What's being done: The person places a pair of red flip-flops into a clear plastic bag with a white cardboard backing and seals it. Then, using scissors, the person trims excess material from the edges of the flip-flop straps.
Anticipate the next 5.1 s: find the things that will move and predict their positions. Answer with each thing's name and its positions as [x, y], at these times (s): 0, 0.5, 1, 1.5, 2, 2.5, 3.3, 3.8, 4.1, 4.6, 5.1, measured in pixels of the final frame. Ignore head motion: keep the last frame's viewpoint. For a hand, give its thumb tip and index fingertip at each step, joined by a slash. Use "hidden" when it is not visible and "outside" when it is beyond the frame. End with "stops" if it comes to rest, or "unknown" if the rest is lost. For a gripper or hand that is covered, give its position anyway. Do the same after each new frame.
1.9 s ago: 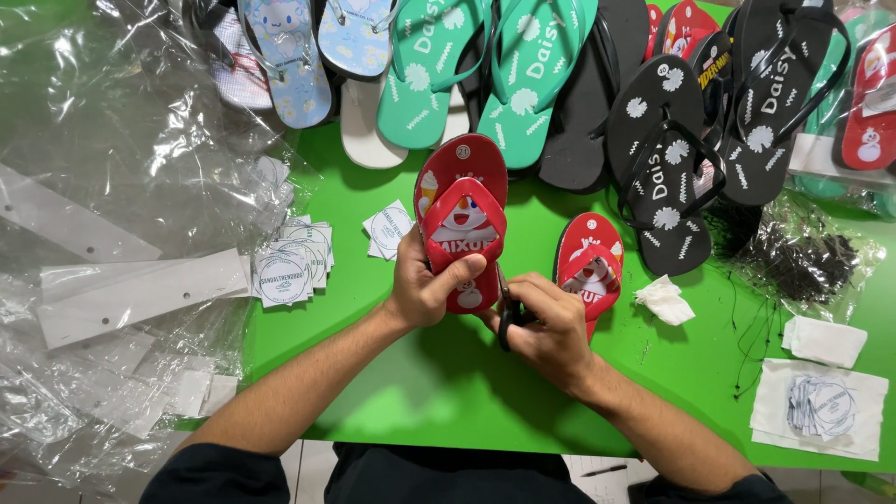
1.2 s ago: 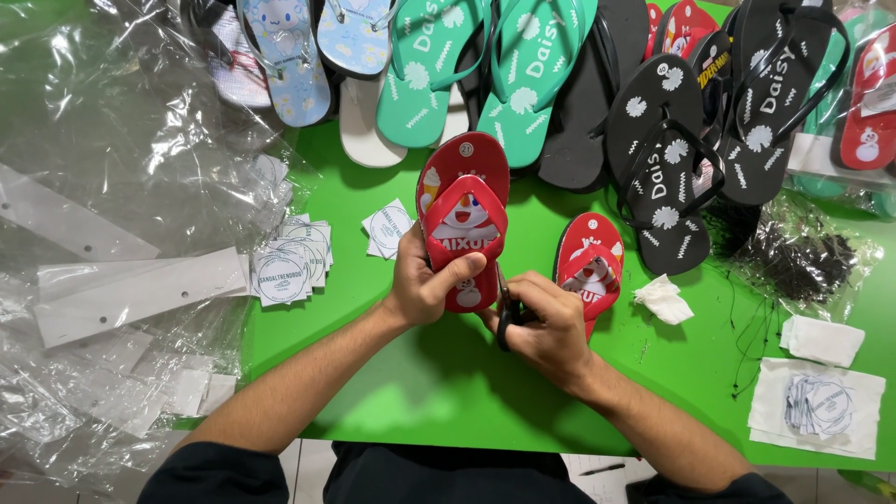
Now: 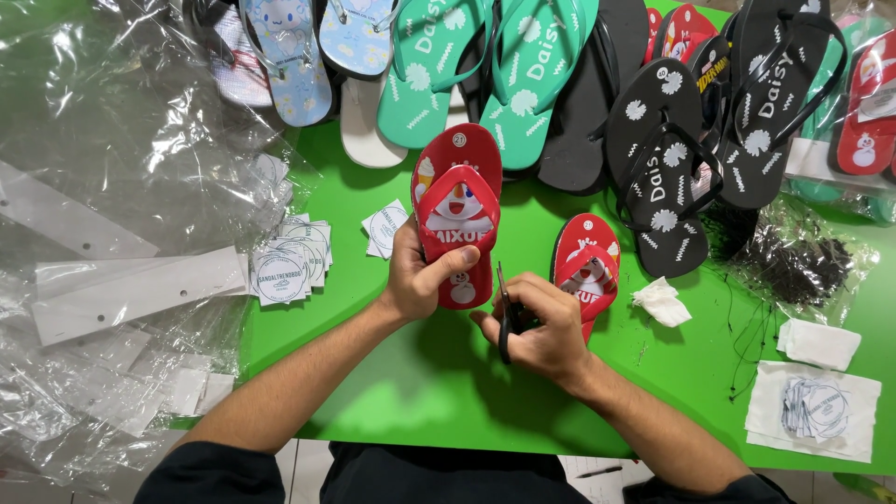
red Mixue flip-flop: [458, 217] [460, 221] [462, 223] [459, 220] [460, 222] [463, 223] [478, 251] [478, 258] stops
left hand: [472, 248]/[468, 220] [474, 254]/[468, 223] [475, 257]/[471, 225] [472, 252]/[469, 221] [474, 254]/[472, 222] [475, 256]/[472, 225] [464, 268]/[481, 252] [466, 270]/[485, 249] [467, 274]/[490, 253] [466, 274]/[486, 258] [469, 275]/[492, 253]
right hand: [480, 307]/[500, 314] [483, 305]/[501, 311] [474, 312]/[498, 317] [475, 312]/[498, 315] [482, 305]/[500, 310] [478, 307]/[499, 312] [516, 300]/[507, 298] [514, 302]/[501, 301] [510, 302]/[500, 301] [515, 301]/[503, 300] [516, 295]/[506, 301]

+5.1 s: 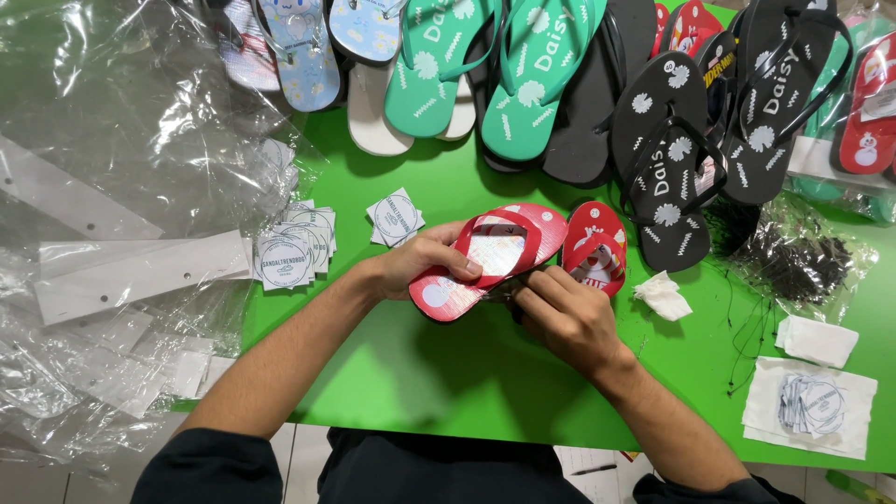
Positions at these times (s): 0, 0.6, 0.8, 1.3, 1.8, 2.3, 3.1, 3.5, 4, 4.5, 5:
red Mixue flip-flop: [487, 259] [486, 250] [491, 254] [491, 255] [491, 257] [490, 257] [488, 237] [490, 232] [487, 226] [475, 215] [484, 217]
left hand: [480, 270]/[502, 249] [471, 260]/[491, 240] [476, 264]/[497, 245] [479, 267]/[508, 237] [481, 272]/[512, 240] [482, 271]/[512, 238] [480, 257]/[503, 215] [485, 254]/[500, 196] [483, 250]/[497, 191] [481, 245]/[473, 185] [495, 251]/[481, 197]
right hand: [527, 291]/[516, 296] [526, 292]/[518, 291] [525, 292]/[518, 295] [526, 293]/[516, 297] [528, 295]/[516, 297] [527, 294]/[518, 296] [510, 297]/[524, 290] [519, 297]/[515, 282] [525, 290]/[517, 287] [498, 306]/[513, 304] [503, 302]/[514, 305]

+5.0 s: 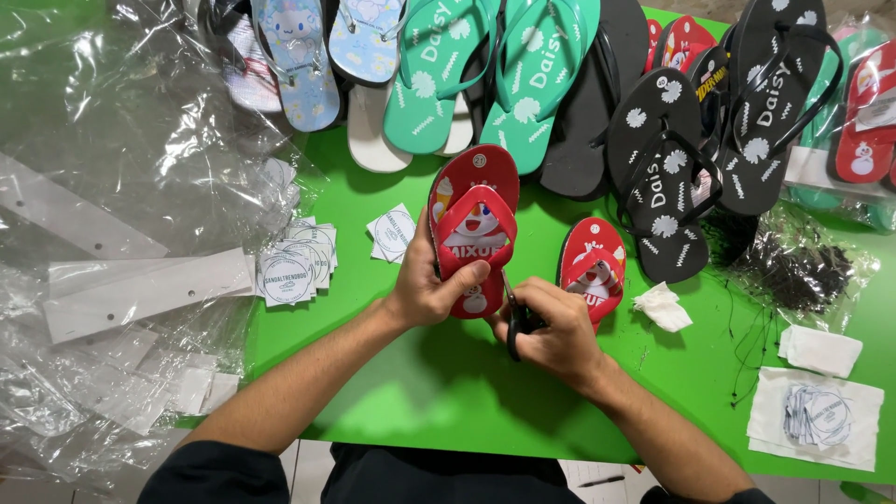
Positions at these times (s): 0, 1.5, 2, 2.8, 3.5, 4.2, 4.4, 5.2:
red Mixue flip-flop: [475, 231] [475, 228] [477, 228] [486, 232] [505, 281] [462, 280] [484, 249] [468, 252]
black-handled scissors: [514, 316] [519, 308] [518, 312] [530, 306] [617, 274] [569, 298] [585, 290] [537, 318]
left hand: [486, 264]/[471, 212] [492, 263]/[470, 202] [488, 269]/[470, 204] [497, 276]/[486, 207] [445, 245]/[513, 245] [419, 203]/[479, 219] [396, 212]/[455, 208] [501, 277]/[477, 235]
right hand: [497, 313]/[507, 317] [499, 311]/[511, 313] [498, 312]/[509, 312] [503, 302]/[517, 304] [586, 258]/[615, 246] [522, 294]/[556, 272] [544, 278]/[583, 271] [498, 308]/[530, 294]

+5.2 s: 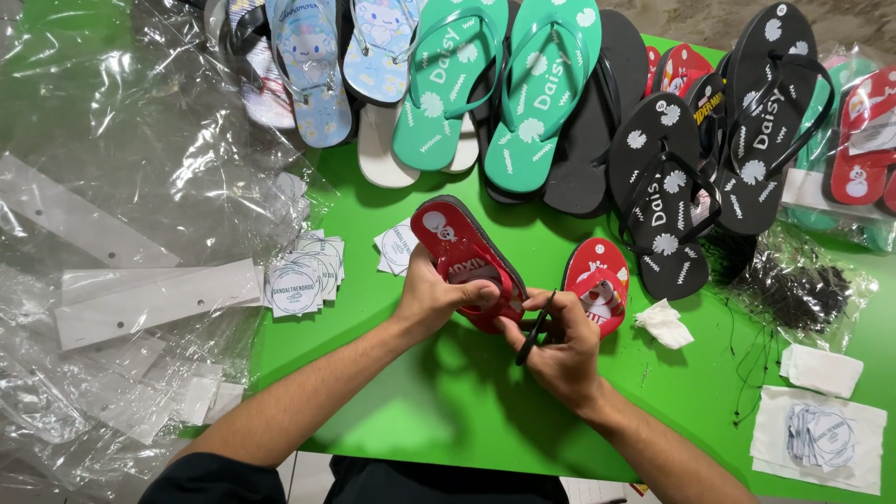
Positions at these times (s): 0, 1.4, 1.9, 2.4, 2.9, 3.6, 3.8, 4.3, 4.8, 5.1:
black-handled scissors: [536, 329] [551, 311] [551, 313] [519, 323] [518, 324] [519, 323] [526, 318] [523, 319] stops
left hand: [501, 288]/[478, 247] [488, 284]/[465, 245] [464, 269]/[460, 233] [473, 285]/[477, 238] [466, 285]/[473, 236] [469, 287]/[476, 238] stops
right hand: [498, 319]/[530, 306] [515, 306]/[545, 282] [509, 312]/[528, 291] [487, 349]/[511, 331] [492, 345]/[516, 336] [499, 331]/[520, 331] [506, 320]/[525, 325] [503, 322]/[518, 326] [501, 323]/[514, 327] [502, 330]/[513, 329]

